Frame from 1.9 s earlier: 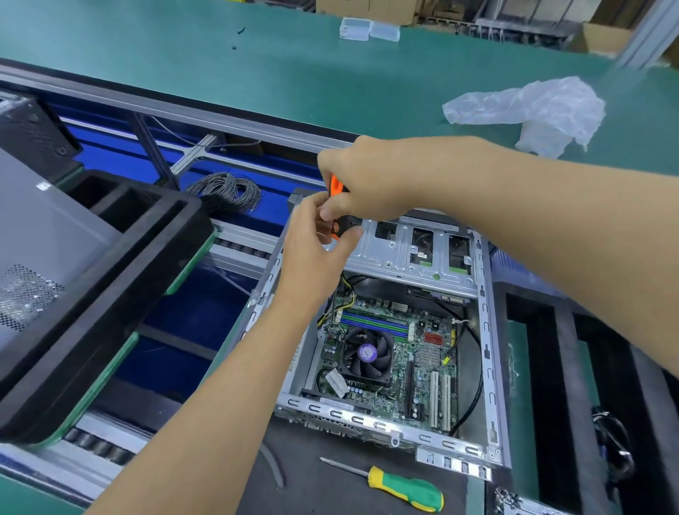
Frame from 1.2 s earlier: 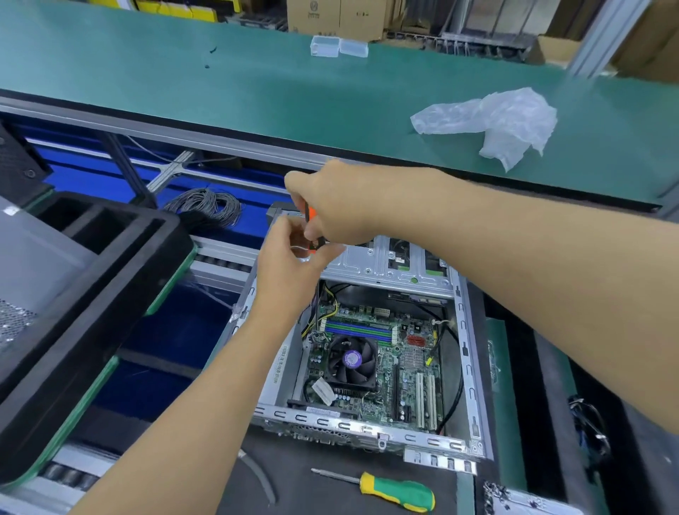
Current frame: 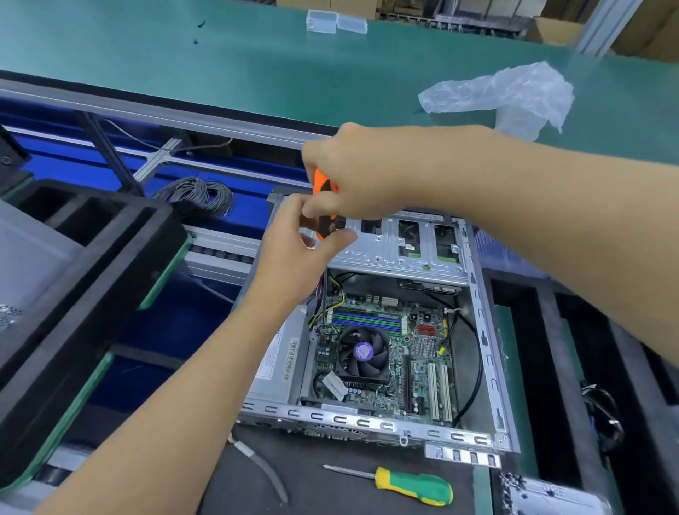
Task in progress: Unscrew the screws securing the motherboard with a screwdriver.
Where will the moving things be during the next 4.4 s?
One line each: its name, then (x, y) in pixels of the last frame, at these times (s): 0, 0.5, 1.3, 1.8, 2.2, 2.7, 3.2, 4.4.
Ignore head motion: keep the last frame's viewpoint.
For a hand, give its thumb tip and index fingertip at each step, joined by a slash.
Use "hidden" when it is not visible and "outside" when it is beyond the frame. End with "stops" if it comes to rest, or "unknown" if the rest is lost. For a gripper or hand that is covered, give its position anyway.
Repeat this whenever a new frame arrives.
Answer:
left hand: (348, 227)/(330, 215) (364, 223)/(335, 208) (335, 221)/(338, 215) (347, 223)/(338, 219) (344, 224)/(345, 216) (339, 228)/(342, 216) (339, 227)/(335, 219) (350, 231)/(328, 220)
right hand: (301, 201)/(322, 182) (305, 197)/(339, 175) (321, 211)/(321, 184) (314, 212)/(322, 179) (325, 213)/(319, 181) (318, 211)/(315, 177) (310, 217)/(317, 174) (300, 204)/(317, 176)

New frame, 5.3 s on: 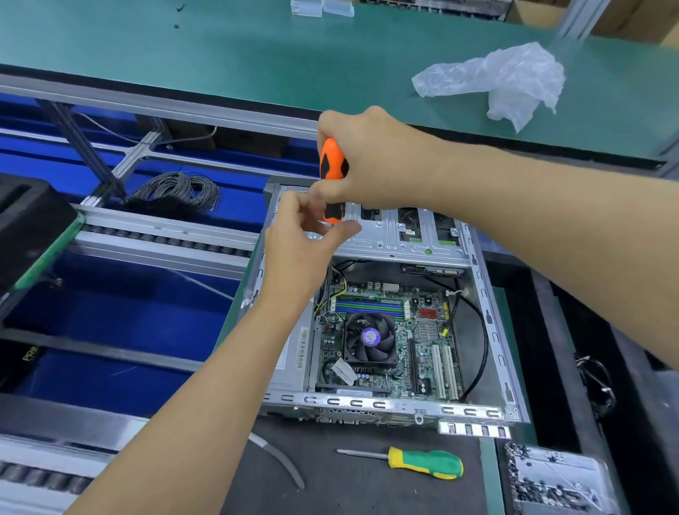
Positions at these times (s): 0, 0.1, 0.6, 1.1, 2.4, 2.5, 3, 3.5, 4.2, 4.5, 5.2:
orange and black screwdriver: (333, 214) (337, 213) (397, 165) (510, 148) (506, 227) (501, 228) (489, 231) (471, 233) (485, 224) (482, 224) (476, 215)
left hand: (356, 222)/(324, 211) (354, 235)/(323, 210) (340, 306)/(327, 269) (360, 301)/(364, 301) (451, 294)/(441, 296) (448, 294)/(438, 296) (442, 294)/(433, 298) (442, 293)/(426, 298) (486, 220)/(485, 223) (491, 227)/(476, 230) (497, 219)/(468, 207)
right hand: (308, 188)/(325, 153) (315, 182)/(330, 152) (402, 107)/(418, 100) (535, 83)/(550, 105) (526, 183)/(551, 169) (518, 186)/(545, 169) (502, 191)/(530, 174) (470, 193)/(514, 191) (467, 209)/(489, 180) (481, 218)/(480, 198) (470, 195)/(510, 180)

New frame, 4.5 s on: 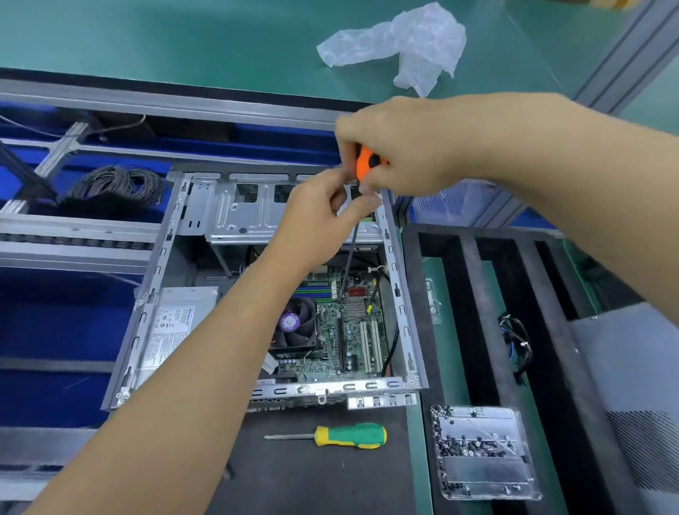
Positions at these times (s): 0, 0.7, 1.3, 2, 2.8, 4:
left hand: (377, 200)/(359, 204) (382, 191)/(359, 181) (391, 194)/(368, 187) (378, 201)/(349, 207) (370, 198)/(351, 201) (367, 199)/(350, 206)
right hand: (357, 191)/(352, 170) (336, 168)/(382, 150) (340, 162)/(381, 156) (351, 175)/(371, 170) (340, 179)/(369, 152) (350, 187)/(345, 146)

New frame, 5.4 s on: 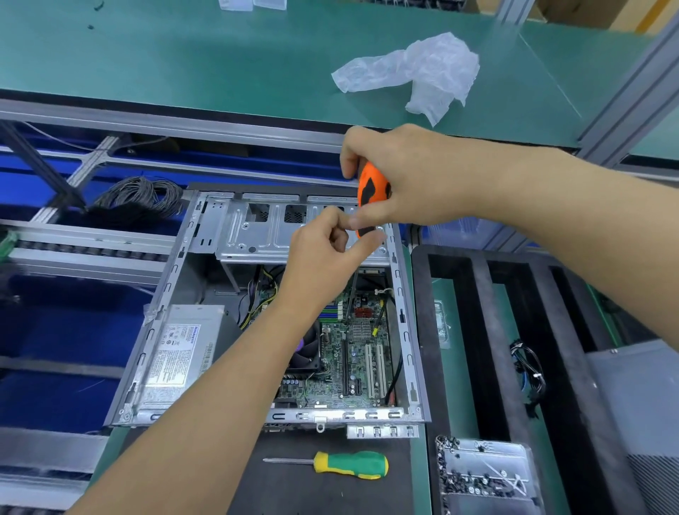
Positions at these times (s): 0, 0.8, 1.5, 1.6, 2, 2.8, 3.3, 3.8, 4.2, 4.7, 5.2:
orange and black screwdriver: (365, 228) (375, 234) (407, 199) (412, 195) (446, 165) (421, 218) (407, 236) stops
left hand: (376, 230)/(360, 234) (359, 265)/(353, 276) (342, 331)/(325, 316) (342, 324)/(320, 323) (343, 297)/(316, 310) (393, 267)/(390, 249) (399, 270)/(393, 276) (397, 269)/(390, 278) stops
right hand: (344, 215)/(352, 175) (362, 200)/(379, 183) (406, 147)/(429, 143) (412, 140)/(436, 140) (455, 101)/(479, 113) (410, 179)/(432, 164) (392, 200)/(410, 181) (386, 200)/(404, 179) (384, 202)/(401, 178) (359, 191)/(427, 182) (370, 210)/(418, 183)

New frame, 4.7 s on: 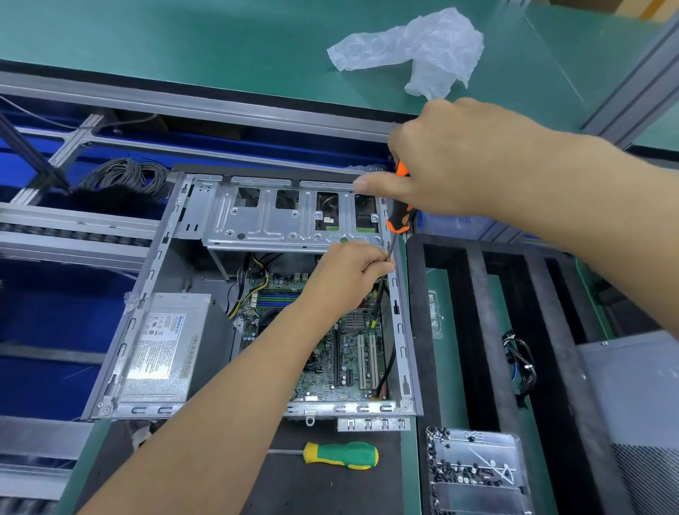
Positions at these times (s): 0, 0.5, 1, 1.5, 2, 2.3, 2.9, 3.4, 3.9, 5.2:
orange and black screwdriver: (398, 225) (399, 228) (406, 233) (399, 225) (396, 218) (402, 223) (402, 218) (402, 224) (403, 227) (420, 201)
left hand: (388, 262)/(381, 270) (389, 264)/(386, 267) (394, 269)/(392, 270) (408, 223)/(404, 227) (411, 221)/(405, 219) (434, 223)/(402, 203) (407, 219)/(404, 200) (420, 224)/(402, 226) (428, 225)/(394, 231) (331, 265)/(331, 292)
right hand: (354, 176)/(427, 167) (366, 197)/(416, 169) (377, 198)/(438, 182) (392, 234)/(390, 195) (399, 223)/(393, 187) (382, 188)/(424, 179) (403, 214)/(397, 193) (383, 217)/(405, 184) (401, 230)/(392, 188) (415, 136)/(445, 136)

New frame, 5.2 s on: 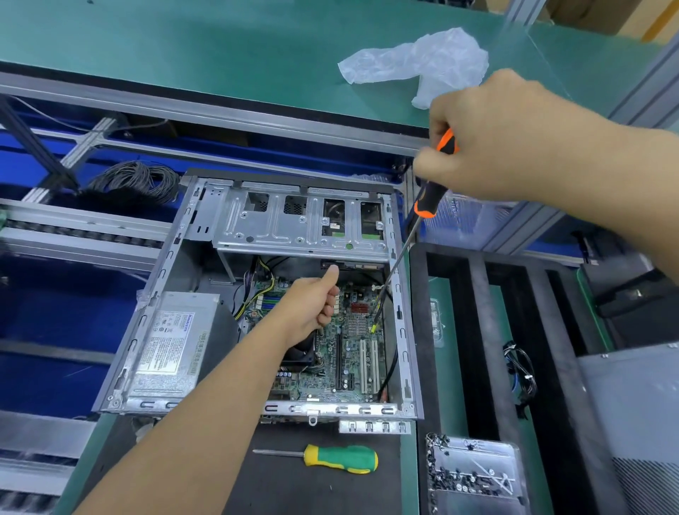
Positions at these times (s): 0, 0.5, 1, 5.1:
orange and black screwdriver: (425, 209) (443, 180) (464, 145) (232, 312)
left hand: (336, 269)/(335, 296) (336, 252)/(343, 297) (327, 258)/(310, 298) (235, 342)/(216, 364)

